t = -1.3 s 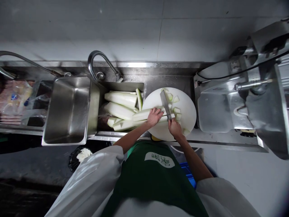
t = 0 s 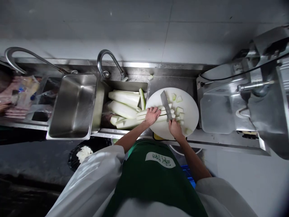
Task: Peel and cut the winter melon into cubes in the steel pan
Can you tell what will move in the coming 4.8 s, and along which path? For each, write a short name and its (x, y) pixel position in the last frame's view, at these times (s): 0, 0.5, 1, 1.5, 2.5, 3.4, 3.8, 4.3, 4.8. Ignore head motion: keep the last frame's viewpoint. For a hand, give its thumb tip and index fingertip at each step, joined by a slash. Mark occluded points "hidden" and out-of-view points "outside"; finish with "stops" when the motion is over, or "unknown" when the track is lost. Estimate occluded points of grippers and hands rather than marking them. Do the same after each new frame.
steel cleaver with black handle: (167, 107) (166, 111) (166, 112) (165, 110) (178, 121) (223, 175) (207, 140) (191, 126) (187, 129)
left hand: (160, 113)/(160, 111) (160, 113)/(160, 112) (150, 123)/(149, 109) (147, 125)/(147, 110) (174, 124)/(178, 114) (200, 119)/(204, 118) (182, 125)/(182, 116) (185, 127)/(182, 114) (189, 126)/(188, 119)
right hand: (170, 120)/(172, 122) (170, 127)/(172, 129) (170, 128)/(172, 130) (171, 127)/(174, 128) (186, 133)/(190, 134) (216, 187)/(212, 194) (209, 153)/(203, 157) (190, 139)/(189, 147) (185, 139)/(183, 145)

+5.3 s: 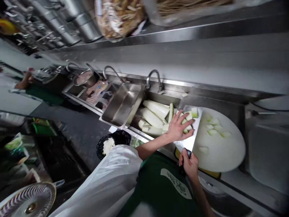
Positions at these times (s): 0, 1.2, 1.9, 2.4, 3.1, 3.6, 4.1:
steel cleaver with black handle: (189, 134) (205, 132) (250, 202) (244, 186) (237, 167) (235, 155) (225, 153)
handful of winter melon cubes: (188, 121) (119, 114) stops
handful of winter melon cubes: (215, 127) (215, 127) (215, 127) (215, 127) (210, 127) (216, 140) (220, 140)
left hand: (193, 131)/(194, 122) (119, 110)/(121, 110) unknown
right hand: (183, 149)/(183, 158) (188, 151)/(189, 160) (236, 213)/outside unknown

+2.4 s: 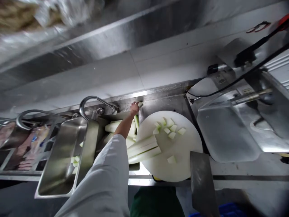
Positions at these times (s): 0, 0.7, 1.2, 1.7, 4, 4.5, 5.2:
steel cleaver with black handle: (215, 184) (203, 163) (197, 150) (189, 153) (209, 186) (202, 166) (156, 164)
handful of winter melon cubes: (169, 127) (171, 129) (179, 141) (181, 139) (76, 159) stops
small handful of winter melon cubes: hidden hidden hidden (163, 132) hidden (178, 152) (151, 159)
left hand: (140, 107)/(140, 103) (168, 126)/(165, 118) (187, 149)/(183, 134) (191, 150)/(191, 140) unknown

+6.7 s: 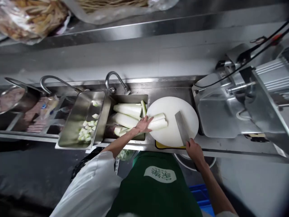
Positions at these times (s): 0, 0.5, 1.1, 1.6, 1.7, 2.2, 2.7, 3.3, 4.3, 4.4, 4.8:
steel cleaver with black handle: (182, 128) (183, 122) (180, 121) (179, 120) (179, 120) (178, 122) (173, 115) (173, 119) (168, 118) (166, 117) (168, 115)
bunch of long winter melon strips: (154, 123) (165, 127) (167, 126) (166, 126) (166, 125) (165, 126) (164, 127) (164, 127) (162, 127) stops
left hand: (152, 131)/(153, 117) (160, 133)/(158, 121) (157, 124)/(158, 126) (165, 134)/(161, 125) (165, 133)/(161, 125) (165, 132)/(161, 125) (165, 133)/(161, 125) (164, 132)/(161, 128) (164, 133)/(162, 128) (164, 133)/(162, 128) (161, 131)/(161, 130)
right hand: (187, 142)/(187, 144) (191, 137)/(189, 137) (188, 135)/(188, 136) (187, 135)/(185, 135) (186, 134)/(186, 135) (187, 135)/(189, 137) (180, 127)/(180, 127) (180, 131)/(181, 132) (175, 131)/(176, 132) (173, 129)/(175, 130) (174, 129)/(175, 130)

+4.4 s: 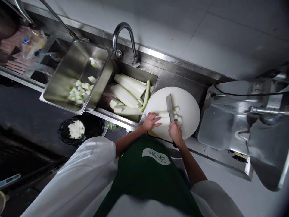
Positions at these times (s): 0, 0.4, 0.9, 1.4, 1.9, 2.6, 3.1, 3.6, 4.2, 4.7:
steel cleaver with black handle: (170, 110) (173, 109) (167, 109) (169, 109) (164, 110) (165, 109) (166, 108) (162, 109) (162, 108) (158, 110)
bunch of long winter melon strips: (161, 119) (161, 118) (159, 119) (158, 119) (157, 119) (158, 118) (157, 118) (156, 118) (155, 119) (154, 119)
left hand: (162, 124)/(161, 119) (159, 121)/(159, 120) (159, 121)/(159, 120) (155, 120)/(155, 118) (158, 121)/(158, 117) (161, 125)/(160, 113) (155, 119)/(155, 115) (157, 120)/(157, 117) (152, 119)/(151, 116) (155, 119)/(155, 117)
right hand: (172, 125)/(173, 126) (174, 125)/(174, 126) (168, 124)/(169, 124) (169, 126)/(170, 127) (165, 125)/(166, 126) (166, 125)/(167, 126) (167, 128)/(168, 130) (164, 127)/(165, 128) (163, 128)/(165, 130) (160, 126)/(162, 127)

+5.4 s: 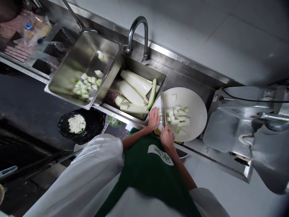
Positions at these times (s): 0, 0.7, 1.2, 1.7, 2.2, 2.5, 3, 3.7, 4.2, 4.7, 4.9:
steel cleaver with black handle: (163, 110) (174, 105) (197, 115) (195, 144) (176, 133) (177, 132) (180, 132) (93, 92) (142, 118) (177, 136) (188, 142)
pile of winter melon cubes: (178, 116) (178, 116) (177, 117) (182, 120) (181, 122) (184, 122) (186, 122) (84, 80) (92, 79) stops
left hand: (159, 117)/(158, 108) (161, 117)/(160, 108) (169, 125)/(169, 112) (173, 126)/(174, 112) (180, 134)/(182, 120) (181, 137)/(184, 123) (184, 137)/(186, 121) (89, 82)/(79, 78) (96, 88)/(100, 87) (169, 131)/(177, 123) (172, 116)/(177, 100)
right hand: (163, 127)/(164, 128) (176, 123)/(176, 123) (195, 130)/(194, 135) (192, 155)/(190, 162) (172, 137)/(172, 141) (171, 138)/(170, 141) (171, 139)/(170, 143) (97, 106)/(108, 106) unknown

